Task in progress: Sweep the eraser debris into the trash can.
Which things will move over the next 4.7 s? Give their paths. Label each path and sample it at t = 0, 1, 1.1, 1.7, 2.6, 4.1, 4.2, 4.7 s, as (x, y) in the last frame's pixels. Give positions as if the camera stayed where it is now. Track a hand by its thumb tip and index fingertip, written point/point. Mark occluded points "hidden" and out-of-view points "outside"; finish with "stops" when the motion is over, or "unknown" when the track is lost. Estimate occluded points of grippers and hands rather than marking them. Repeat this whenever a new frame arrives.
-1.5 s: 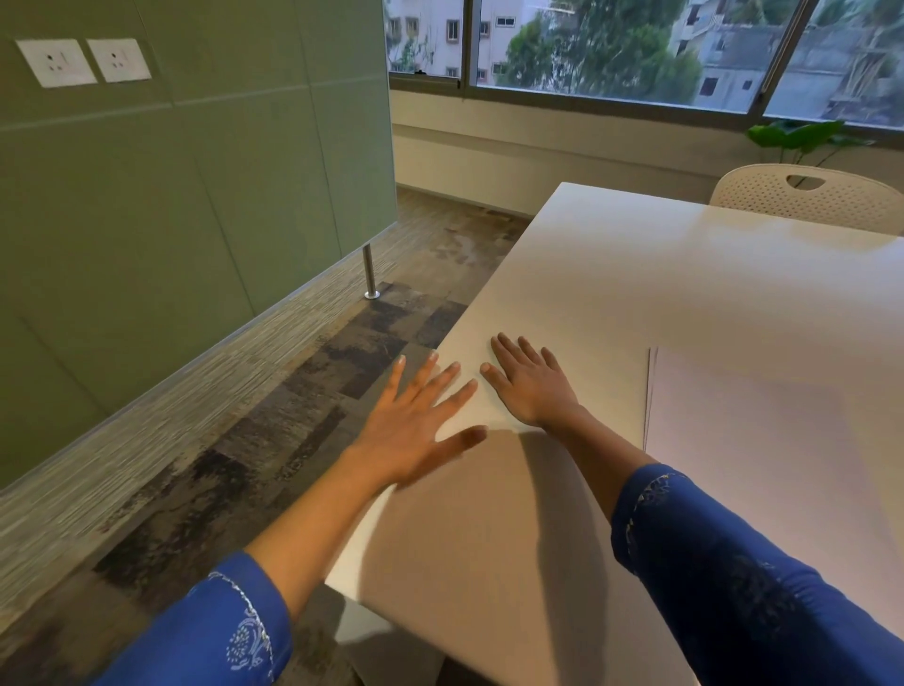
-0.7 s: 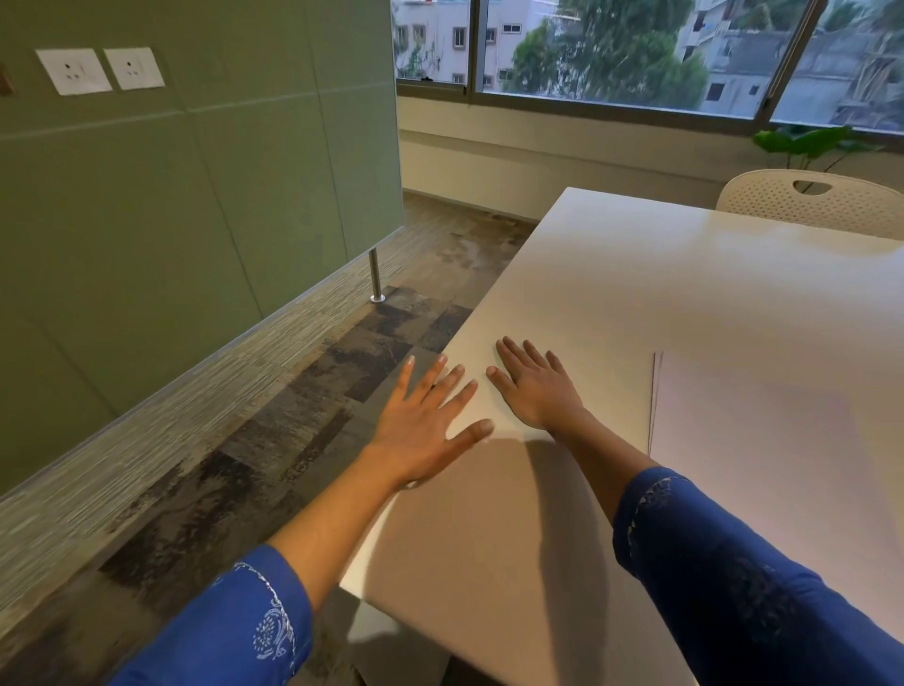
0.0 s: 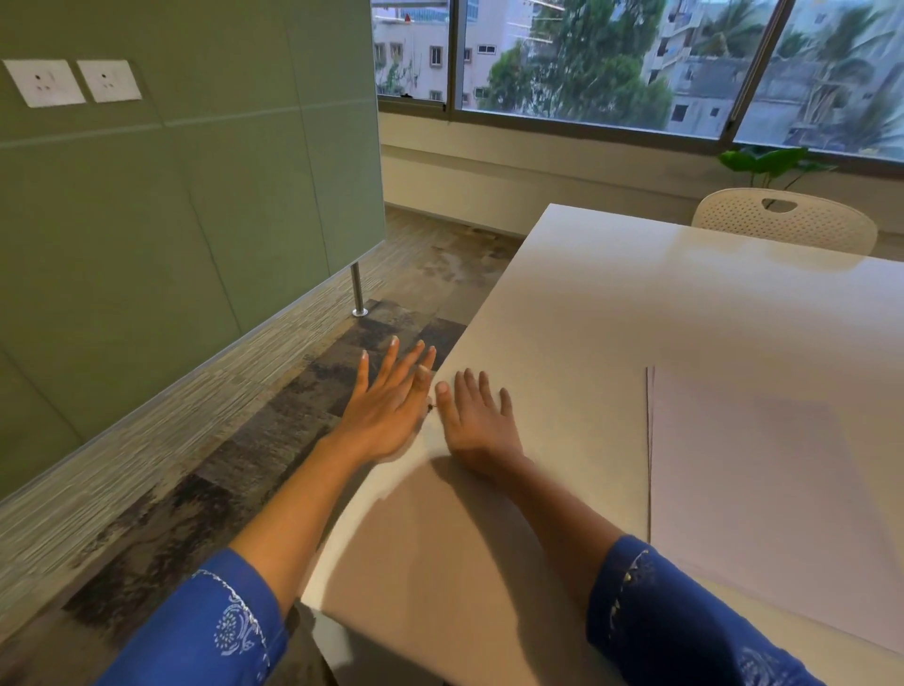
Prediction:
left hand: (431, 373)/(433, 340) (420, 378)/(424, 349) (418, 381)/(422, 350) (409, 373)/(410, 343) (307, 395)/(299, 392) (287, 465)/(295, 461) (293, 491)/(301, 483) (335, 564)/(330, 559)
right hand: (440, 389)/(460, 370) (433, 401)/(458, 358) (429, 463)/(444, 386) (477, 365)/(495, 338) (319, 362)/(322, 346) (337, 468)/(331, 460) (344, 482)/(338, 474) (361, 534)/(358, 525)

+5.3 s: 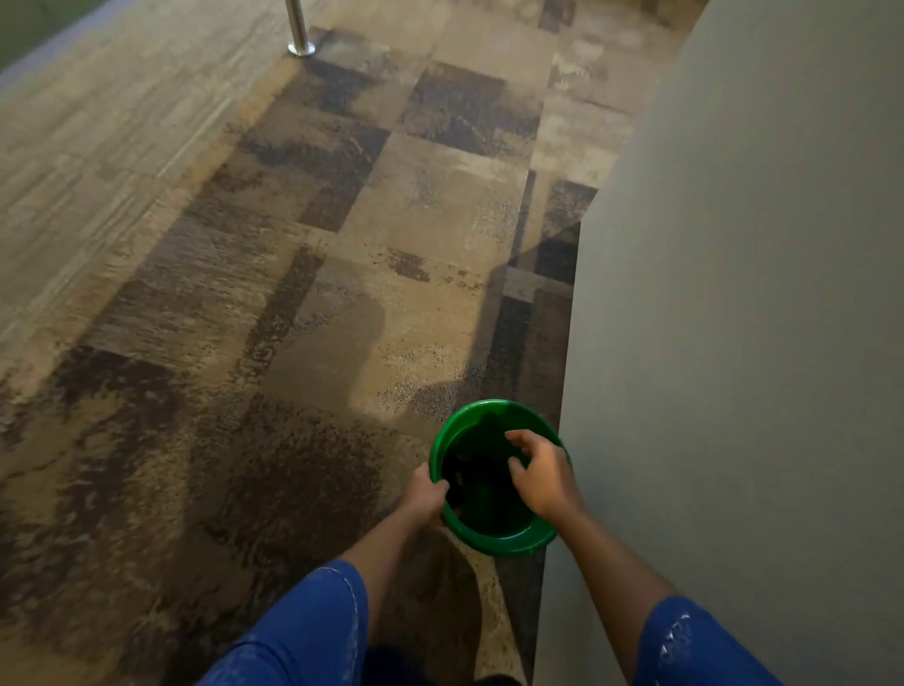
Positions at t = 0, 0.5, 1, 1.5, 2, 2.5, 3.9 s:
green plastic trash can: (499, 477) (553, 359) outside hidden hidden hidden hidden
left hand: (441, 486)/(445, 475) (449, 361)/(454, 346) unknown
right hand: (511, 460)/(507, 433) (590, 326)/(579, 280) unknown

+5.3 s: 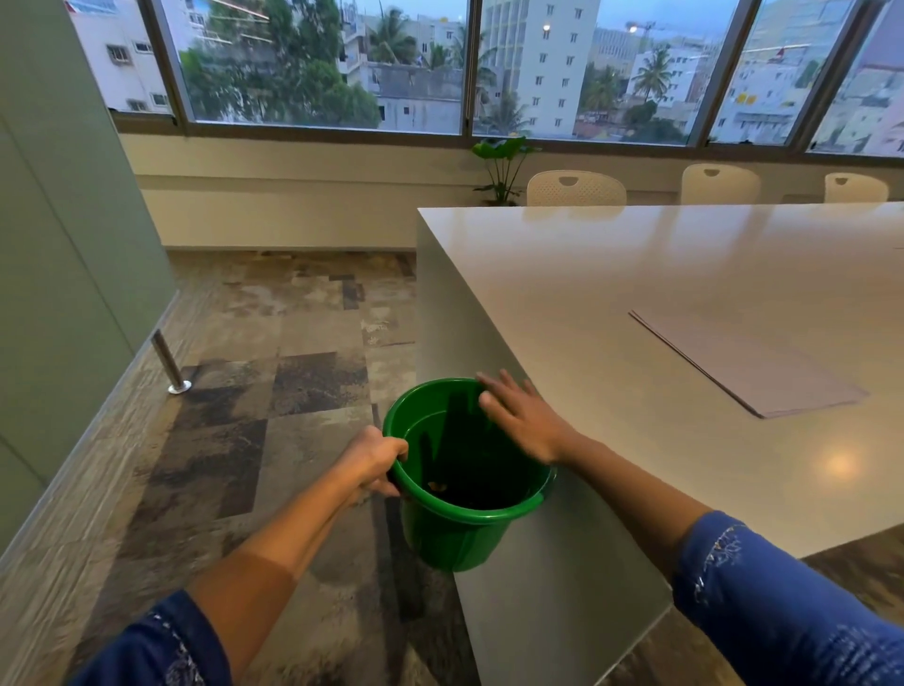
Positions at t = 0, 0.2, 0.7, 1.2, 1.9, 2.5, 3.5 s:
green plastic trash can: (466, 471) (466, 472) (461, 467) (429, 456) (407, 490) (387, 564) (415, 627)
left hand: (401, 455)/(398, 453) (401, 455)/(398, 455) (396, 454)/(393, 454) (360, 452)/(362, 454) (351, 458)/(322, 433) (350, 565)/(331, 539) (371, 625)/(357, 606)
right hand: (482, 395)/(481, 372) (528, 368)/(539, 354) (468, 430)/(475, 388) (492, 419)/(495, 415) (460, 465)/(459, 465) (426, 570)/(432, 566) (439, 645)/(460, 641)

